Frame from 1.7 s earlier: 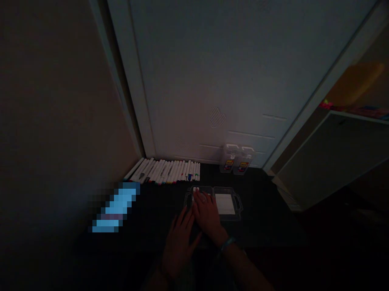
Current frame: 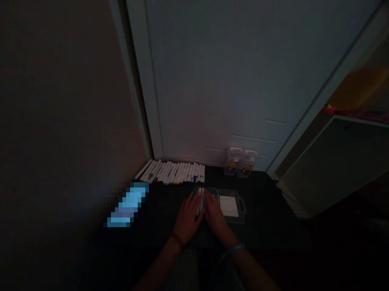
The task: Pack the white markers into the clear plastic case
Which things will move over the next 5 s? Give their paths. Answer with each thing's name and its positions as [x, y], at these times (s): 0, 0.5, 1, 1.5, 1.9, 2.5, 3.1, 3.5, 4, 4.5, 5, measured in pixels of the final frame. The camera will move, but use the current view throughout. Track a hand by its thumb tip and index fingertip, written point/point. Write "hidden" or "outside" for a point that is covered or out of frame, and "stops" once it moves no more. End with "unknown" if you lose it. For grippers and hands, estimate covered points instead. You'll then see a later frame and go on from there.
white marker: [204, 173] [204, 173] [204, 173] [204, 173] [204, 173] [212, 174] [214, 188] [210, 194] [211, 198] [222, 204] [218, 202]
left hand: [203, 211]/[204, 196] [209, 221]/[206, 200] [209, 222]/[206, 200] [209, 222]/[206, 202] [209, 224]/[207, 204] [210, 223]/[207, 203] [193, 193]/[196, 187] [198, 194]/[202, 196] [201, 195]/[204, 196] [212, 209]/[216, 207] [212, 209]/[214, 205]
right hand: [208, 206]/[204, 190] [208, 195]/[203, 187] [206, 198]/[200, 192] [206, 190]/[203, 184] [204, 177]/[207, 175] [211, 176]/[213, 178] [227, 187]/[223, 189] [219, 191]/[216, 188] [221, 200]/[218, 197] [228, 200]/[229, 192] [216, 205]/[212, 199]

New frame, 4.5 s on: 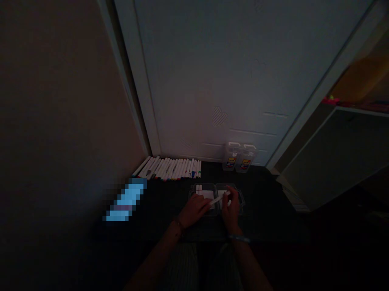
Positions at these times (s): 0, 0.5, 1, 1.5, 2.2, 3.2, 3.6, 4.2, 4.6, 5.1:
white marker: [218, 199] [214, 197] [203, 196] [207, 195] stops
left hand: [210, 205]/[213, 202] [210, 204]/[211, 200] [198, 195]/[198, 186] [196, 192]/[198, 196] [195, 192]/[196, 192] stops
right hand: [225, 195]/[227, 187] [213, 201]/[209, 195] [212, 201]/[207, 196] [219, 196]/[216, 193] [223, 194]/[219, 189] [223, 194]/[220, 193] stops

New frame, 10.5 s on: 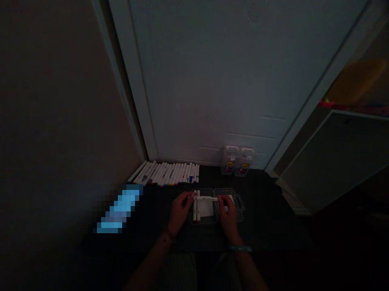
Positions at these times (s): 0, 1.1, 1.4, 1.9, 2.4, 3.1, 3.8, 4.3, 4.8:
left hand: [194, 197]/[196, 196] [194, 198]/[194, 204] [191, 196]/[194, 201] [192, 196]/[195, 201] [199, 203]/[200, 200] [198, 202]/[199, 200] [198, 202]/[200, 199] [197, 200]/[200, 197] [194, 199]/[197, 200]
right hand: [221, 200]/[218, 199] [220, 200]/[215, 205] [229, 201]/[221, 205] [217, 202]/[215, 205] stops

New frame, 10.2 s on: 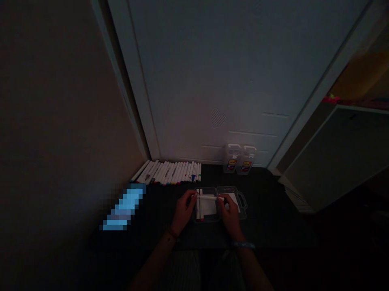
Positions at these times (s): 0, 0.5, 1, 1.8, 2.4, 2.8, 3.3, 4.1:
left hand: [196, 195]/[198, 196] [197, 196]/[199, 195] [198, 197]/[199, 198] [197, 196]/[198, 198] [202, 201]/[201, 198] stops

